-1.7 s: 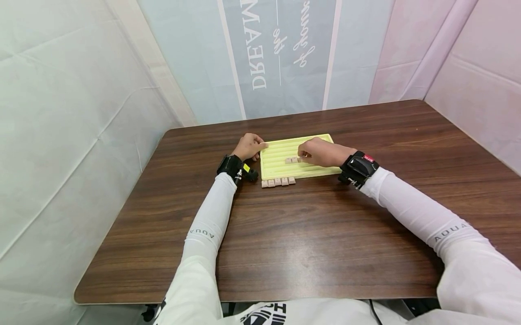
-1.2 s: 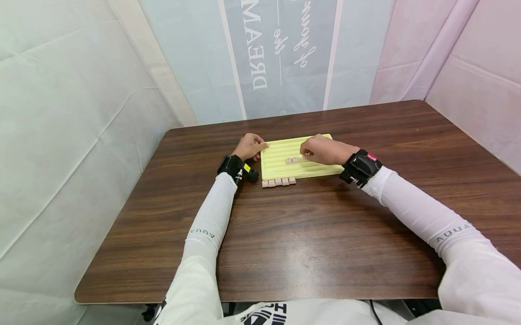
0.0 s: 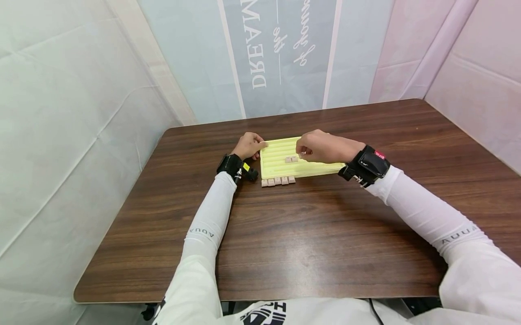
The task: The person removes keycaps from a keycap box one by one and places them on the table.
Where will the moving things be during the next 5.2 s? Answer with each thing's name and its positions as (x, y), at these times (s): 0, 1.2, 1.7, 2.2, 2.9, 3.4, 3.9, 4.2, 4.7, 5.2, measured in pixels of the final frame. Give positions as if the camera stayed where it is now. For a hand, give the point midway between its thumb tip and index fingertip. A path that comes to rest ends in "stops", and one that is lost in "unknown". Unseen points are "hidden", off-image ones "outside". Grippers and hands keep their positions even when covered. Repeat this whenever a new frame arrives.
pale pink keycap: (300, 155) (295, 173) (297, 176) stops
right hand: (305, 157) (301, 174) (302, 175) (304, 176) (303, 178) (304, 177) (304, 178) (307, 174) (314, 160) (313, 148)

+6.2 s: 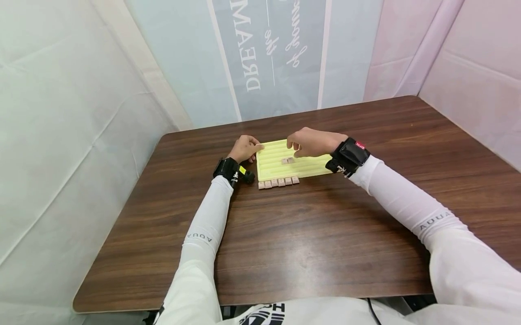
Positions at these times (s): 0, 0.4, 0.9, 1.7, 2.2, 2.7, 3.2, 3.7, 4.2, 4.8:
pale pink keycap: (291, 160) (291, 160) (290, 160) (290, 161) (289, 159) (289, 154) (288, 155) (291, 156) (295, 164) (300, 169)
right hand: (295, 153) (291, 157) (290, 160) (294, 162) (295, 161) (292, 155) (290, 156) (294, 157) (299, 165) (306, 171)

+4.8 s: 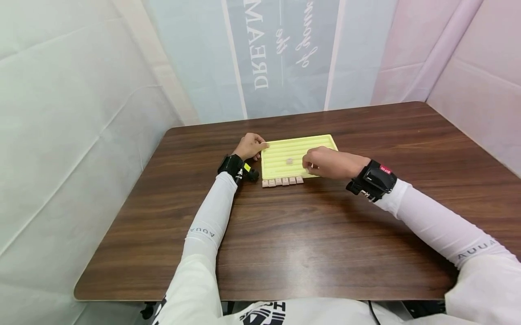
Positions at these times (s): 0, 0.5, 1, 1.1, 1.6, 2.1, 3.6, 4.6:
right hand: (313, 172) (309, 177) (310, 178) (310, 179) (310, 180) (310, 180) (313, 174) (309, 154)

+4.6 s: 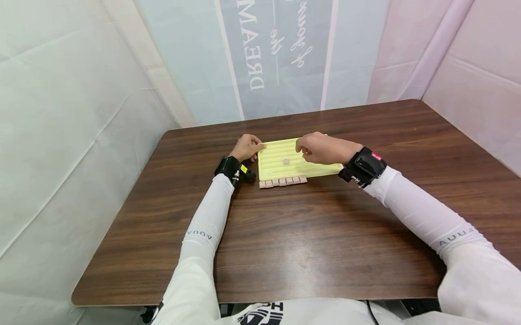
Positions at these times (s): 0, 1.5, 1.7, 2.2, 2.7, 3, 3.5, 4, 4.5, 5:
pale pink keycap: (286, 162) (285, 162) (285, 161) (285, 162) (286, 161) (284, 159) (288, 158) (293, 160) (310, 162) (310, 169)
right hand: (304, 154) (285, 161) (285, 161) (288, 164) (288, 163) (286, 160) (289, 159) (296, 161) (312, 165) (315, 172)

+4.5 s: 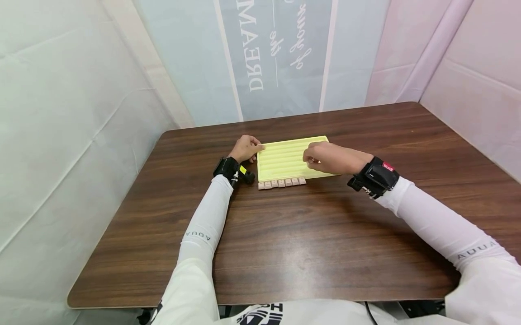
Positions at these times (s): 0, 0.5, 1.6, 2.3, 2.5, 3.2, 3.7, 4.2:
pale pink keycap: (309, 163) (309, 170) (308, 178) (308, 179) (307, 179) (307, 180) (307, 180) hidden
right hand: (311, 166) (314, 173) (312, 179) stops

